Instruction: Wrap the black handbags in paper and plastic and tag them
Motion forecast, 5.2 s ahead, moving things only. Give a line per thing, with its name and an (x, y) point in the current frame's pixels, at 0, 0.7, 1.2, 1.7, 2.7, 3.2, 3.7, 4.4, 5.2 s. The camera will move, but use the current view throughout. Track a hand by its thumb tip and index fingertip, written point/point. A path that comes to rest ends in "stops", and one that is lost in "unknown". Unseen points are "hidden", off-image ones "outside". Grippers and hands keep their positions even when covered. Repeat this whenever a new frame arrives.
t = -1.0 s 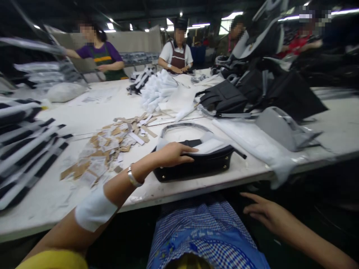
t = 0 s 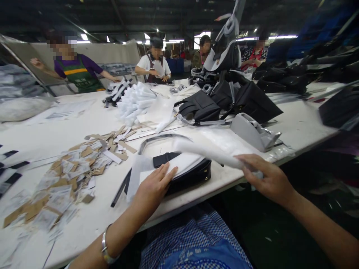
black handbag with white padding: (171, 170) (171, 168) (166, 166) (168, 163) (173, 166) (175, 167) (172, 170) (169, 167) (169, 159)
white paper strip: (209, 152) (217, 170) hidden hidden hidden hidden hidden hidden (212, 197)
left hand: (165, 181)/(175, 169) (172, 188)/(176, 166) (171, 182)/(179, 171) (171, 182)/(181, 169) unknown
right hand: (242, 167)/(233, 156) (201, 182)/(190, 178) (202, 170)/(191, 165) (201, 170)/(192, 166) (227, 170)/(221, 162) (213, 170)/(211, 173) (206, 155)/(203, 160) (231, 153)/(224, 149) (196, 172)/(189, 162)

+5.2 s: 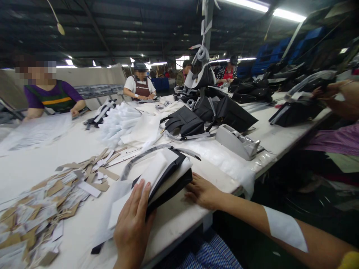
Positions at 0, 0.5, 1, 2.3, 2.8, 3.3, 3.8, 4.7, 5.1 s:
black handbag with white padding: (151, 188) (154, 194) (158, 199) (157, 195) stops
white paper strip: (208, 220) (208, 220) (208, 223) (177, 165) (178, 164) (173, 160) (172, 166) (179, 176) (178, 178)
left hand: (147, 205)/(148, 185) (157, 206)/(165, 190) (168, 212)/(173, 194) (166, 212)/(171, 196) (168, 211)/(171, 196) (167, 212)/(171, 194) (162, 205)/(168, 189) (159, 204)/(168, 187) (163, 206)/(169, 190)
right hand: (186, 194)/(177, 184) (196, 165)/(194, 163) (161, 162)/(164, 160) (171, 161)/(162, 165) (166, 163)/(162, 162) (164, 157)/(162, 157) (172, 163)/(170, 167) (194, 190)/(182, 189) (195, 193)/(185, 190)

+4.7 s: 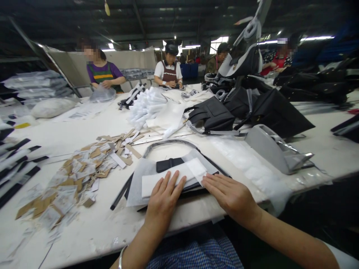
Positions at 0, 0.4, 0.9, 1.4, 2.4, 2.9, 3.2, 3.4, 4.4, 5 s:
white paper strip: (197, 170) (197, 171) (202, 174) (205, 183) (208, 191) (212, 216) (218, 224) (216, 210) (197, 174) (201, 179)
left hand: (174, 191)/(185, 178) (177, 194)/(186, 181) (197, 195)/(202, 182) (197, 193)/(201, 182) (195, 196)/(201, 181) (194, 195)/(201, 182) (195, 196)/(202, 184) (197, 197)/(203, 186) (194, 194)/(199, 188) (194, 192)/(198, 184)
right hand: (213, 189)/(199, 184) (213, 193)/(202, 186) (215, 198)/(205, 191) (185, 164)/(183, 161) (222, 216)/(212, 210) (230, 243)/(218, 239) (237, 241)/(223, 238) (238, 224)/(222, 225) (204, 170)/(197, 171) (197, 171)/(196, 173)

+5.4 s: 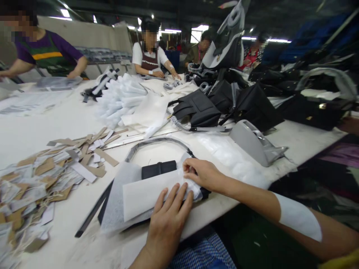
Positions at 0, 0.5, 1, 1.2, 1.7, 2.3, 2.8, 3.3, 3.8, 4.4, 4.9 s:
piece of clear tape: hidden hidden hidden hidden (296, 157) (285, 173) (196, 190) (190, 186) (191, 184) hidden hidden
right hand: (184, 176)/(185, 172) (271, 135)/(269, 138) (257, 134)/(263, 140) (269, 128)/(270, 137) (303, 160)/(297, 165) (300, 182)/(286, 178) (205, 198)/(208, 199) (188, 184)/(189, 180) (185, 186)/(186, 172) (175, 156)/(176, 152) (182, 178)/(172, 163)

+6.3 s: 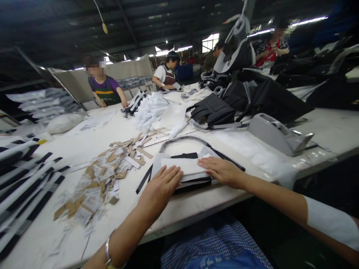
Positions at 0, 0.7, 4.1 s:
black handbag with white padding: (182, 170) (187, 173) (172, 157)
white paper strip: (206, 155) (210, 167) (210, 167)
left hand: (180, 184)/(185, 174) (174, 194)/(178, 176) (160, 183)/(153, 168)
right hand: (206, 172)/(196, 165) (208, 191)/(210, 197) (187, 174)/(182, 162)

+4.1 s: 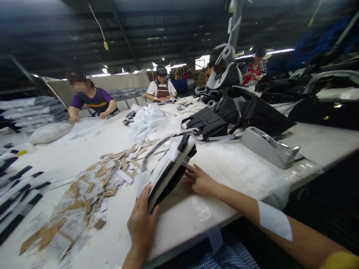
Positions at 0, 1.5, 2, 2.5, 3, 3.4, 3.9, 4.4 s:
black handbag with white padding: (167, 170) (201, 194) (204, 193) stops
white paper strip: (212, 232) (180, 169) (180, 153) (183, 169) stops
left hand: (154, 200)/(147, 184) (197, 219)/(204, 202) (195, 217)/(203, 202) stops
right hand: (183, 189)/(178, 176) (175, 160)/(177, 160) (178, 152)/(178, 142) (187, 169)/(179, 169) (179, 159)/(176, 160) (183, 161)/(178, 163) (179, 161)/(174, 161) (178, 163)/(176, 162)

